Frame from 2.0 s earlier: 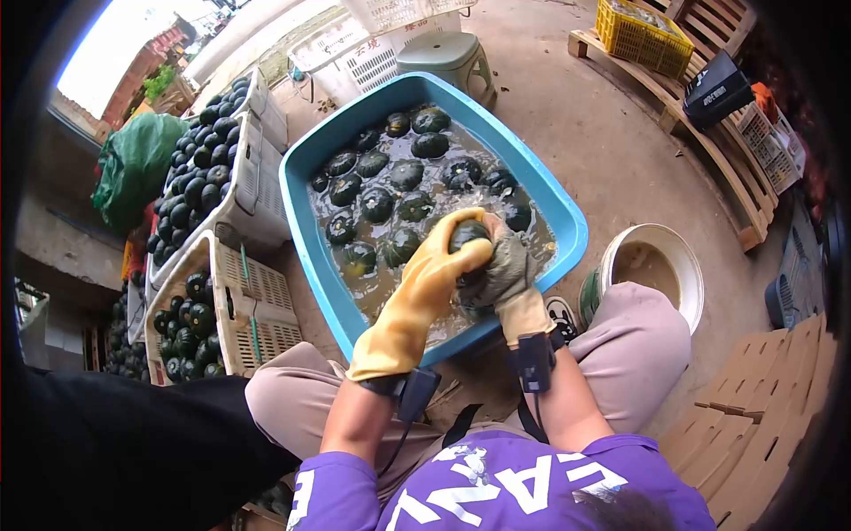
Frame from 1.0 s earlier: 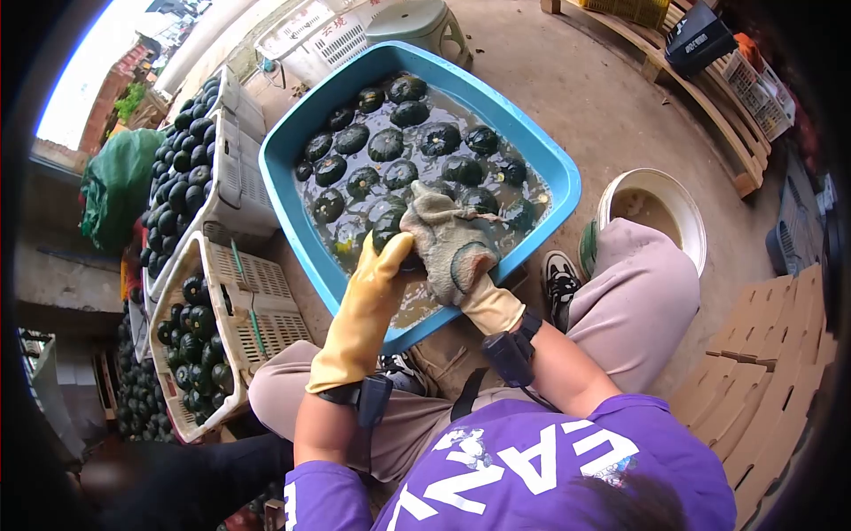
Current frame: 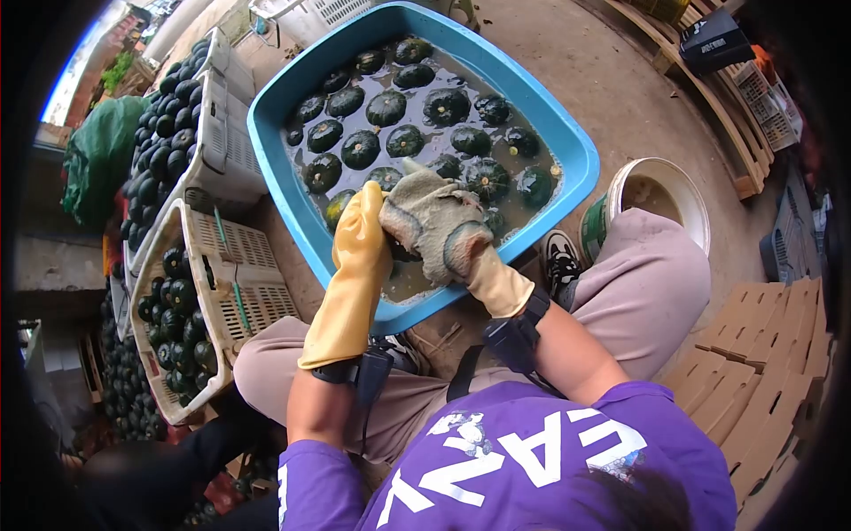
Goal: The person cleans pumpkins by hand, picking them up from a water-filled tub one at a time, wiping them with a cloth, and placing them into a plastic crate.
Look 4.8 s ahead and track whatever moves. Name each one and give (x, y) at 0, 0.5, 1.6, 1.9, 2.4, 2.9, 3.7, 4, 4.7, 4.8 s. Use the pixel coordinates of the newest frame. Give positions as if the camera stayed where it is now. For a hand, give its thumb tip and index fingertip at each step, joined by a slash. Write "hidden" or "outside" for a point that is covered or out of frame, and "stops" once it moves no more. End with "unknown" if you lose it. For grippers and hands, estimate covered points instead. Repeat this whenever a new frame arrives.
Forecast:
grey wiping cloth: (433, 223) (484, 197) (455, 211) (455, 217) (456, 225) (472, 196) (459, 222) (452, 240) (451, 222) (450, 229)
dark green pumpkin: (398, 231) (437, 203) (347, 226) hidden hidden hidden hidden hidden hidden hidden
dark green pumpkin: hidden hidden (391, 286) (391, 286) (403, 258) (417, 226) (418, 250) (402, 245) (388, 220) (409, 250)
left hand: (370, 183)/(398, 189) (438, 218)/(437, 204) (325, 222)/(330, 206) (187, 301)/(192, 288) (405, 297)/(403, 281) (416, 235)/(406, 200) (417, 243)/(406, 219) (378, 179)/(405, 197) (419, 257)/(403, 209) (424, 286)/(424, 227)
right hand: (389, 240)/(388, 211) (439, 201)/(446, 173) (465, 256)/(464, 228) (429, 230)/(428, 198) (472, 245)/(453, 228) (489, 235)/(482, 205) (424, 247)/(403, 201) (407, 262)/(400, 205) (410, 225)/(419, 203) (413, 235)/(408, 214)

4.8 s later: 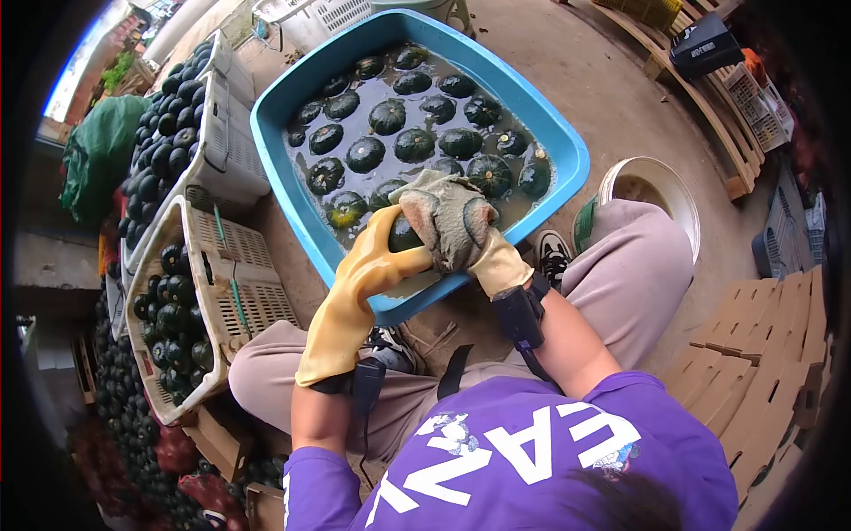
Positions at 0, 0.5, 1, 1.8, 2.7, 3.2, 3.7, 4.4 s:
grey wiping cloth: (447, 219) (439, 219) (460, 204) (454, 221) (447, 212) (438, 221) (436, 222) (450, 210)
dark green pumpkin: (408, 236) (214, 252) hidden hidden hidden hidden hidden hidden
dark green pumpkin: hidden (386, 264) (386, 264) (412, 199) (404, 224) (397, 233) (402, 238) (383, 199)
left hand: (423, 271)/(423, 214) (209, 250)/(193, 237) (348, 206)/(347, 197) (425, 229)/(379, 156) (414, 245)/(374, 184) (405, 235)/(382, 206) (373, 184)/(384, 192) (395, 203)/(398, 178)
right hand: (412, 225)/(407, 205) (412, 213)/(401, 191) (433, 188)/(435, 168) (459, 246)/(458, 215) (412, 230)/(398, 182) (408, 224)/(397, 200) (399, 246)/(375, 198) (406, 198)/(412, 175)

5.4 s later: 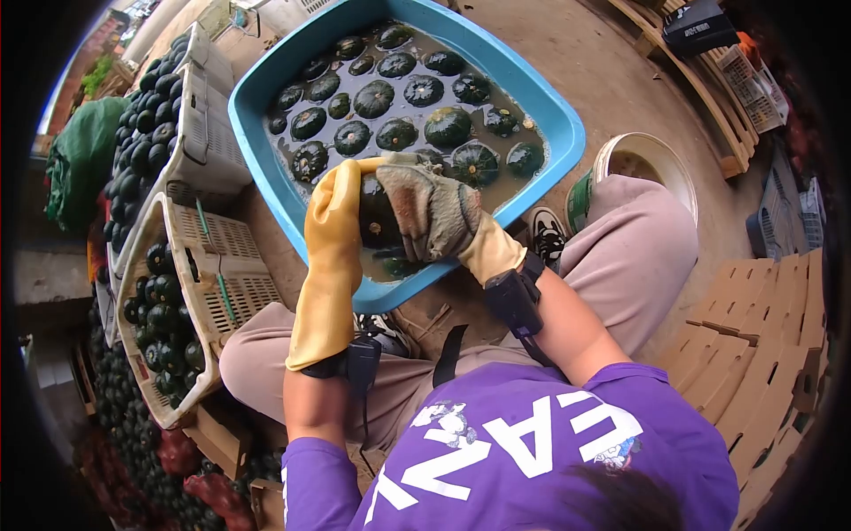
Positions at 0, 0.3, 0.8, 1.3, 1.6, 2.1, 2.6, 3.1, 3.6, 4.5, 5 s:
grey wiping cloth: (429, 211) (441, 193) (432, 200) (437, 186) (437, 187) (451, 186) (453, 181) (459, 191) (431, 200) (440, 191) (465, 174)
dark green pumpkin: (379, 211) (385, 184) (371, 214) (332, 225) hidden hidden hidden hidden hidden hidden hidden
dark green pumpkin: hidden hidden hidden (390, 266) (390, 266) (403, 261) (416, 205) (402, 211) (384, 216) (391, 210) (418, 184)
left hand: (354, 163)/(384, 166) (359, 166)/(364, 156) (351, 185)/(374, 171) (329, 212)/(331, 185) (152, 312)/(147, 318) (424, 268)/(420, 258) (399, 165)/(397, 166) (401, 217)/(411, 189) (352, 174)/(379, 179) (372, 179)/(389, 163) (451, 212)/(405, 167)
right hand: (384, 215)/(367, 175) (395, 197)/(398, 158) (400, 215)/(383, 197) (428, 191)/(419, 180) (409, 189)/(407, 161) (437, 196)/(435, 171) (407, 187)/(401, 163) (407, 204)/(421, 179) (400, 199)/(385, 173) (393, 198)/(392, 165) (422, 170)/(425, 150)

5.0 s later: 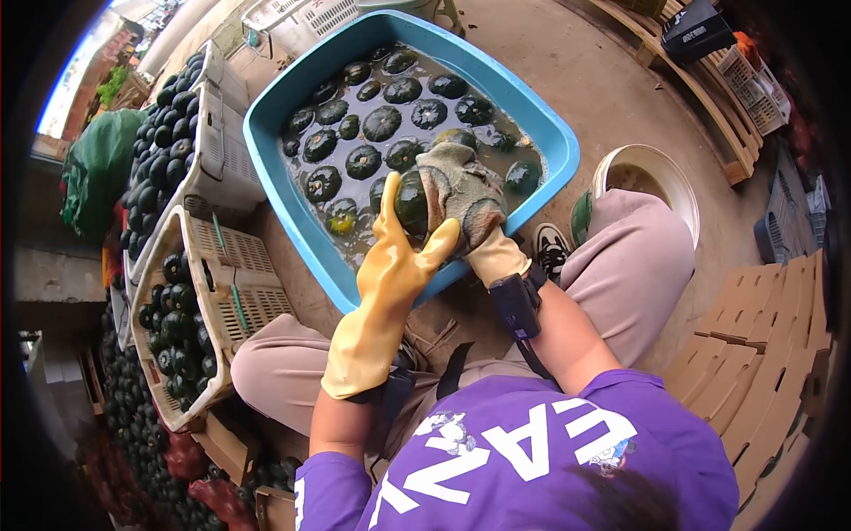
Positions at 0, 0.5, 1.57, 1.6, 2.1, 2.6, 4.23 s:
grey wiping cloth: (461, 192) (432, 216) (443, 206) (440, 208) (449, 225) (447, 215) (429, 218)
dark green pumpkin: (416, 203) (380, 249) hidden hidden hidden hidden hidden
dark green pumpkin: hidden hidden (410, 251) (408, 241) (415, 229) (391, 216) (208, 254)
left hand: (446, 229)/(405, 187) (403, 254)/(399, 217) (424, 231)/(434, 220) (417, 220)/(435, 213) (436, 262)/(390, 165) (418, 221)/(392, 184) (198, 255)/(196, 241)
right hand: (421, 189)/(424, 171) (396, 229)/(394, 205) (431, 226)/(431, 192) (430, 228)/(431, 192) (400, 251)/(402, 190) (410, 214)/(395, 182) (417, 203)/(405, 193)

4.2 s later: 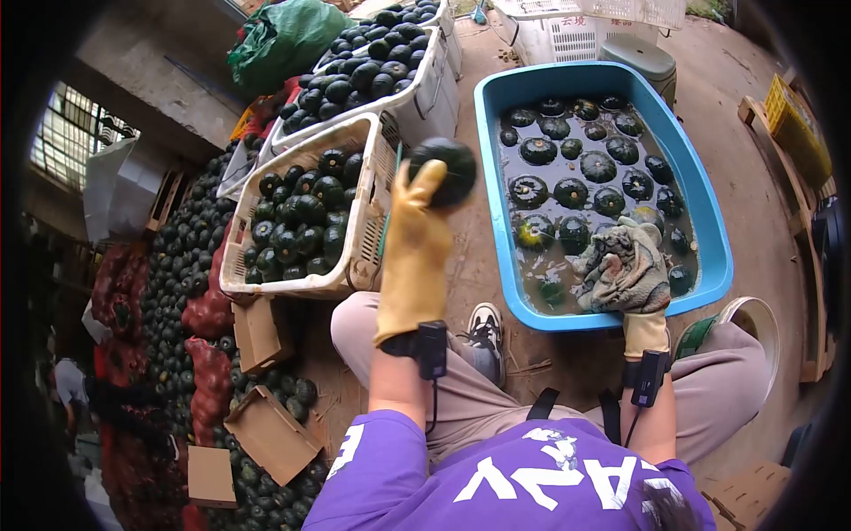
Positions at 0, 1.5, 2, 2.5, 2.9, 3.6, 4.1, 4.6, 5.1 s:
dark green pumpkin: hidden (624, 242) (582, 274) (591, 270) (597, 260) (604, 241) (589, 250) (575, 263) (610, 246)
left hand: (439, 167)/(431, 154) (638, 261)/(619, 179) (596, 275)/(586, 235) (600, 288)/(595, 234) (596, 228)/(600, 222) (599, 210)/(598, 205) (586, 206)/(596, 211) (584, 215)/(592, 225) (617, 224)/(607, 201)

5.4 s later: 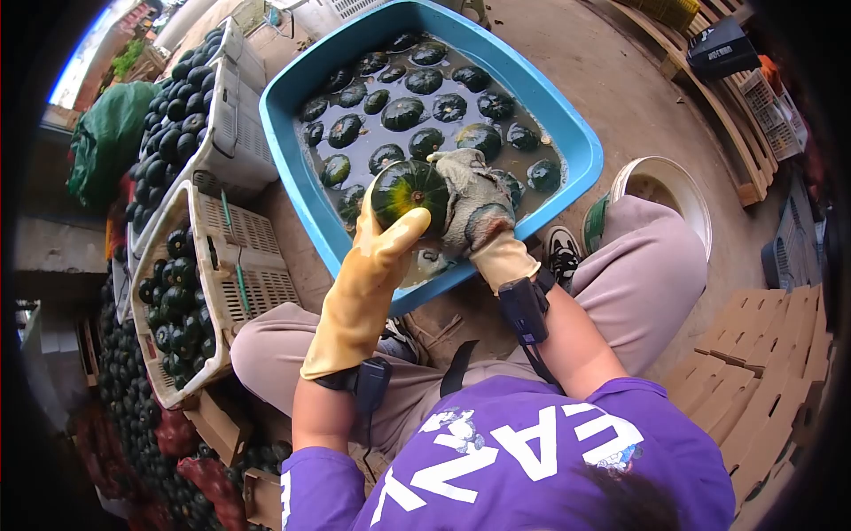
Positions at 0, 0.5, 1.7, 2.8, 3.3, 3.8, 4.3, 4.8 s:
grey wiping cloth: (472, 200) (447, 204) (470, 221) (448, 220) (490, 181) (474, 198) hidden hidden
dark green pumpkin: (410, 199) (339, 237) hidden hidden hidden hidden hidden hidden
dark green pumpkin: hidden hidden (430, 184) (402, 221) (440, 186) (422, 205) hidden hidden
left hand: (433, 221)/(418, 171) (333, 255)/(329, 198) (451, 205)/(433, 143) (387, 156)/(410, 181) (461, 203)/(415, 160) (407, 215)/(428, 188) (293, 187)/(277, 166) (425, 214)/(415, 186)
right hand: (421, 223)/(434, 171) (427, 231)/(429, 193) (447, 240)/(435, 188) (414, 229)/(404, 187) (447, 179)/(455, 157) (429, 209)/(425, 171) unknown

